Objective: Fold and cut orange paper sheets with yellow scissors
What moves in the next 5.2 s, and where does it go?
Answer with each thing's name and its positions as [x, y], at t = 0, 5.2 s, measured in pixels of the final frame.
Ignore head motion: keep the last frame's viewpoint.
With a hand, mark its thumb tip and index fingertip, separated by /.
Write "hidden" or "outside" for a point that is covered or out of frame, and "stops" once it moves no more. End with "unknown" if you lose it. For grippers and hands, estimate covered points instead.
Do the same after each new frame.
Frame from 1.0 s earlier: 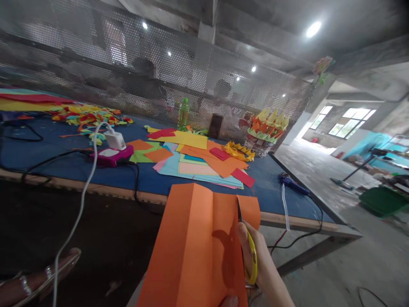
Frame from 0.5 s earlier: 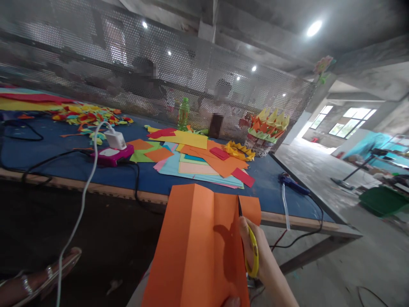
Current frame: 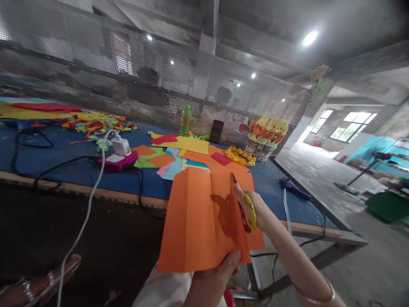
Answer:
yellow and red handled scissors: [245, 203] [260, 173]
right hand: [233, 190]/[241, 211] [250, 172]/[251, 175]

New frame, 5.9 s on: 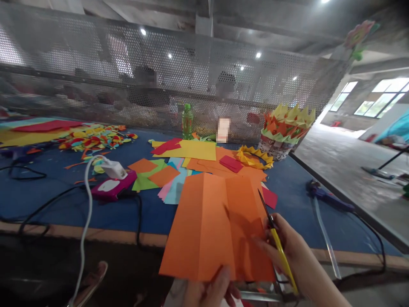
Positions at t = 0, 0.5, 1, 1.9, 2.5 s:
large creased orange paper sheet: [217, 226] [222, 225] [204, 228] [204, 228] [205, 208]
yellow and red handled scissors: [275, 236] [276, 253] [301, 222] [288, 221] [288, 221]
right hand: [254, 239]/[264, 233] [263, 252]/[269, 247] [293, 222]/[297, 218] [249, 249]/[230, 234] [230, 211]/[238, 209]

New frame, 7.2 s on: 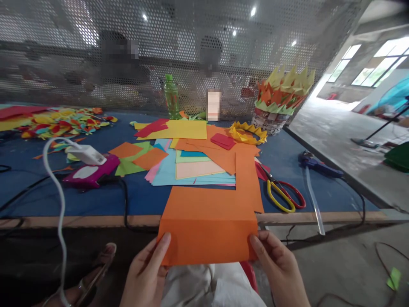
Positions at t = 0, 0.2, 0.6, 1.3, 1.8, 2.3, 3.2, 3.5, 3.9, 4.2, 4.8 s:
large creased orange paper sheet: [210, 224] [207, 226] [207, 225] [210, 233] [211, 235] [219, 240] [238, 232] [223, 239] [223, 237] [233, 230] [216, 235]
left hand: [170, 237]/[168, 232] [173, 238]/[173, 227] [216, 257]/[217, 242] [225, 263]/[228, 257] [226, 266]/[223, 271] [215, 260]/[219, 247] [156, 262]/[192, 245] [195, 256]/[207, 236] [163, 245]/[182, 225] [121, 251]/[161, 229] [201, 253]/[202, 227]
right hand: [251, 240]/[249, 246] [251, 240]/[248, 244] [247, 246]/[246, 246] [243, 266]/[240, 265] [223, 278]/[230, 291] [233, 274]/[235, 293] [248, 264]/[249, 285] [240, 270]/[242, 294] [240, 271]/[243, 296] [249, 264]/[249, 288] [238, 265]/[241, 289]

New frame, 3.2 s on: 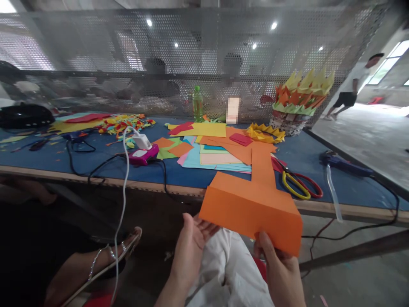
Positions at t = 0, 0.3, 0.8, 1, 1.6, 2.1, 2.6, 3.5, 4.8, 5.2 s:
large creased orange paper sheet: [252, 211] [238, 211] [238, 210] [247, 207] [232, 206] [214, 200] [234, 204] [231, 217] [253, 244] [252, 234]
left hand: [187, 212]/[212, 211] [215, 217]/[225, 208] [190, 208]/[204, 198] [162, 205]/[189, 196] [220, 213]/[220, 201] [212, 207]/[207, 195] [207, 210]/[206, 198] [200, 214]/[203, 208] [200, 225]/[200, 226] [206, 226]/[205, 229]
right hand: [260, 235]/[260, 256] [253, 235]/[253, 258] [252, 236]/[255, 260] [260, 233]/[261, 256] [251, 230]/[253, 253] [276, 230]/[263, 255] [256, 221]/[257, 247] [254, 234]/[262, 260] [305, 263]/[289, 252] [298, 253]/[291, 247]

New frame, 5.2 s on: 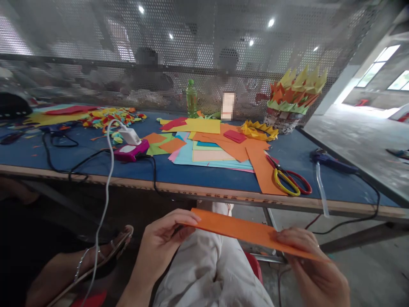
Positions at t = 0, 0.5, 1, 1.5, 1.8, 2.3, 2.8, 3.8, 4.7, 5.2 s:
large creased orange paper sheet: [243, 231] [235, 208] [226, 190] [227, 175] [226, 173] [222, 175] stops
left hand: [195, 225]/[195, 228] [184, 201]/[192, 199] [177, 195]/[198, 181] [197, 180]/[198, 182] [201, 172]/[194, 176] [203, 171]/[196, 164] [201, 174]/[196, 164] [200, 173]/[205, 178] [197, 178]/[207, 184] [231, 218]/[223, 182]
right hand: [286, 249]/[281, 243] [293, 213]/[276, 207] [273, 205]/[254, 187] [258, 187]/[256, 180] [248, 172]/[264, 184] [243, 175]/[260, 184] [246, 175]/[258, 185] stops

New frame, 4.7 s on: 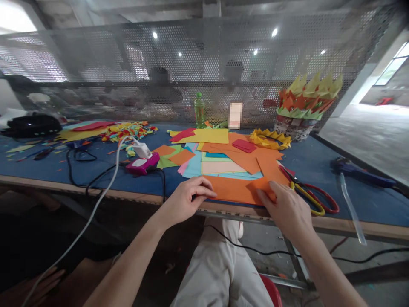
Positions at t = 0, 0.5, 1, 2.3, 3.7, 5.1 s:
left hand: [207, 194]/[217, 199] [245, 240]/[234, 197] [252, 240]/[237, 200] [237, 229]/[226, 198] [225, 227]/[213, 195] [214, 222]/[218, 201]
right hand: [260, 191]/[273, 201] [260, 191]/[272, 201] [260, 190]/[267, 187] [268, 224]/[266, 205] [265, 224]/[268, 205] [211, 232]/[217, 199]

